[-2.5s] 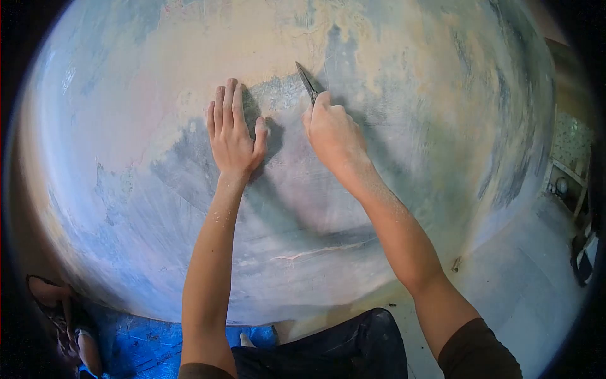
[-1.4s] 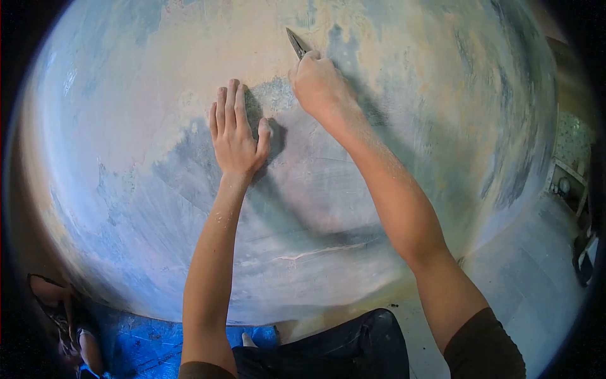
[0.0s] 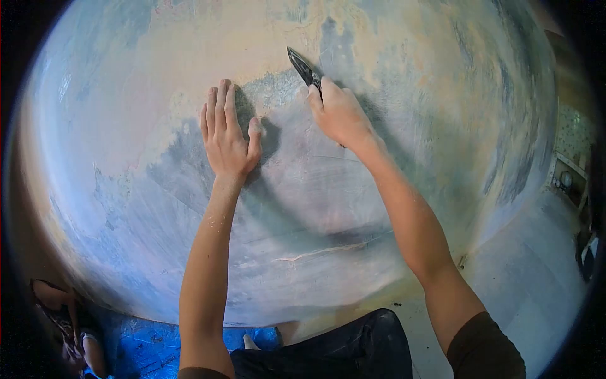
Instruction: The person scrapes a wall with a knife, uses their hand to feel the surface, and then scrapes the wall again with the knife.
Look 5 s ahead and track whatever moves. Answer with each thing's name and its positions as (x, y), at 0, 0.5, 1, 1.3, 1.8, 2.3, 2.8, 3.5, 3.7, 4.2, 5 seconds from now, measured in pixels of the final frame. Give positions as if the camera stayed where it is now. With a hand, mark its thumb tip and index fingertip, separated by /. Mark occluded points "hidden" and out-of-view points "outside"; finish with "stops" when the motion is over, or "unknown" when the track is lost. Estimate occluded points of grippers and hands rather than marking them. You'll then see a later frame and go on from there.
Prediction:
black folding knife: (313, 81) (308, 75) (313, 92) (302, 73) (310, 110) (295, 91) (296, 113) (296, 112) (318, 154) (320, 301) (319, 309)
left hand: (250, 118)/(233, 84) (251, 118)/(230, 85) (251, 123)/(232, 92) (250, 123)/(232, 93) (258, 126)/(241, 90) (255, 125)/(238, 91) (253, 131)/(236, 101) (248, 130)/(232, 103) (247, 149)/(230, 125) (303, 306)/(307, 299) (310, 304)/(310, 306)
right hand: (310, 87)/(322, 95) (302, 80)/(313, 91) (308, 101)/(320, 110) (296, 74)/(307, 84) (303, 113)/(309, 128) (287, 92)/(292, 110) (291, 109)/(285, 130) (294, 106)/(288, 130) (319, 152)/(312, 178) (317, 305)/(313, 309) (316, 316)/(317, 317)

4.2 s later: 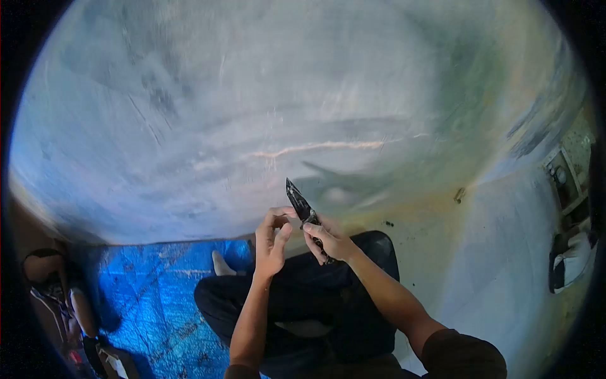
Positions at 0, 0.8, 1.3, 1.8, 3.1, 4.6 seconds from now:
black folding knife: (310, 218) (306, 226) (303, 226) stops
left hand: (287, 224)/(292, 214) (294, 218)/(295, 220) (286, 215)/(290, 218) (278, 210)/(280, 212) (285, 215)/(284, 218) (279, 210)/(280, 221)
right hand: (306, 224)/(300, 228) (302, 235)/(303, 237) (306, 231)/(303, 246) (307, 231)/(305, 248) (305, 233)/(308, 249) (303, 237)/(308, 232)

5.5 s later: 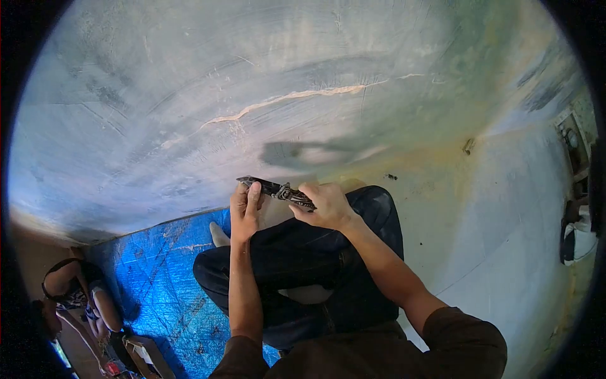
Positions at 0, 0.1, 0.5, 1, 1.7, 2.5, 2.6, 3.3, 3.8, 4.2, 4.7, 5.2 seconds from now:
black folding knife: (282, 191) (283, 190) (288, 189) (288, 195) (266, 210) (267, 210) (267, 211) (272, 214) (275, 215) (272, 217) (268, 222) (267, 221)
left hand: (255, 182)/(260, 193) (254, 186)/(259, 196) (259, 191)/(267, 191) (256, 195)/(266, 191) (230, 203)/(244, 199) (226, 200)/(239, 199) (227, 201)/(238, 199) (239, 201)/(252, 200) (245, 199)/(257, 199) (237, 199)/(253, 199) (233, 204)/(250, 207) (229, 207)/(245, 210)
right hand: (293, 205)/(300, 193) (298, 202)/(305, 188) (311, 194)/(321, 183) (311, 202)/(323, 192) (292, 224)/(295, 212) (294, 226)/(293, 209) (295, 223)/(294, 208) (292, 217)/(295, 226) (287, 217)/(298, 226) (283, 222)/(294, 227) (279, 228)/(291, 232) (277, 228)/(291, 233)

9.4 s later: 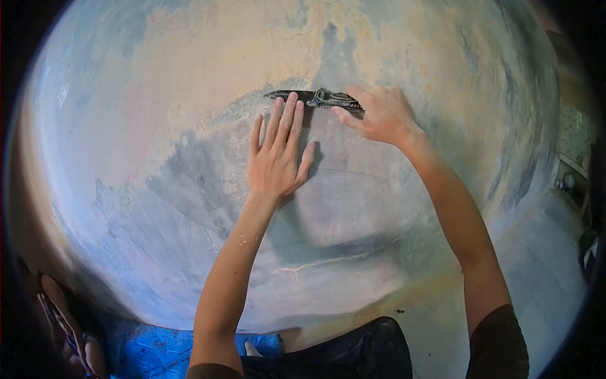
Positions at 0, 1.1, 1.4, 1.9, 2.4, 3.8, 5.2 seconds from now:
right hand: (338, 111)/(354, 100) (319, 106)/(351, 99) (321, 108)/(349, 101) (319, 105)/(347, 103) (318, 101)/(345, 101) (321, 106)/(347, 105) (322, 111)/(347, 108)

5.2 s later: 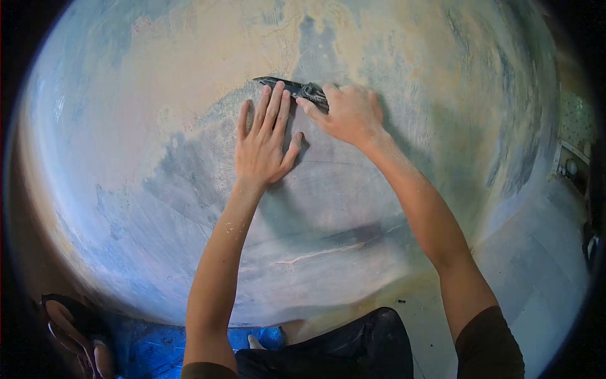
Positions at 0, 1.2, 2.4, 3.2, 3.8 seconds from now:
black folding knife: (309, 92) (302, 105) (304, 107) (306, 108) (307, 111)
left hand: (300, 134)/(283, 91) (294, 142)/(285, 97) stops
right hand: (302, 104)/(330, 99) (304, 124)/(325, 132) (302, 124)/(324, 138) (301, 119)/(323, 134) (304, 124)/(326, 139)

